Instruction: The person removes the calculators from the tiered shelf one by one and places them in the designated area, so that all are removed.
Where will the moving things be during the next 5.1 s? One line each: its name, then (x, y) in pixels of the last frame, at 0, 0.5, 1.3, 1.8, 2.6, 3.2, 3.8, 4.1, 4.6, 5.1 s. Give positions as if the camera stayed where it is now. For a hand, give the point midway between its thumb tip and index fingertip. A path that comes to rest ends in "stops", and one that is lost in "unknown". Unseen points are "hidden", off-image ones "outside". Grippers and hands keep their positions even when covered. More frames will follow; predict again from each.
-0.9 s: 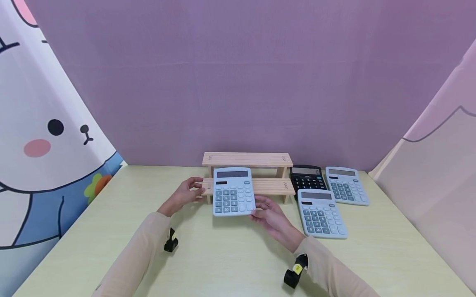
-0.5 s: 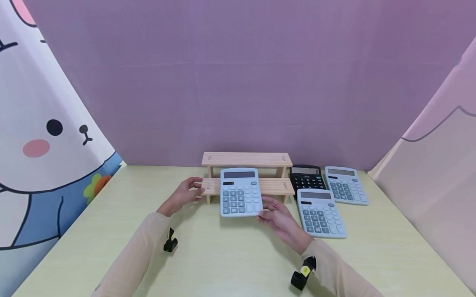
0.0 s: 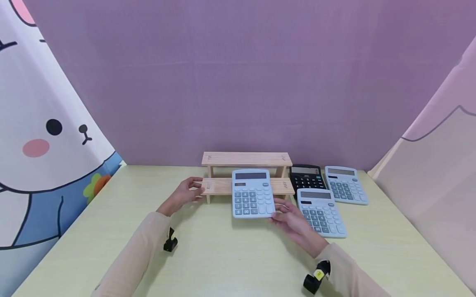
light blue calculator: (252, 193) (264, 196) (283, 195) (295, 195) (314, 195) (326, 197) (338, 200) (343, 201) (355, 205) (363, 209)
right hand: (271, 208) (283, 211) (303, 211) (315, 212) (336, 212) (349, 215) (363, 219) (369, 221) (382, 225) (391, 228)

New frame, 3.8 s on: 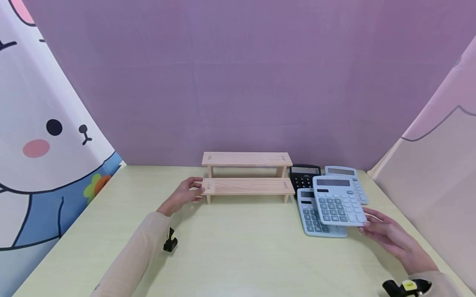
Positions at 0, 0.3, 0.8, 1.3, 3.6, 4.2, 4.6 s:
light blue calculator: (338, 200) (344, 201) (355, 205) (363, 208) (361, 211) stops
right hand: (363, 218) (369, 221) (382, 224) (391, 228) (387, 225) (383, 228) (381, 229)

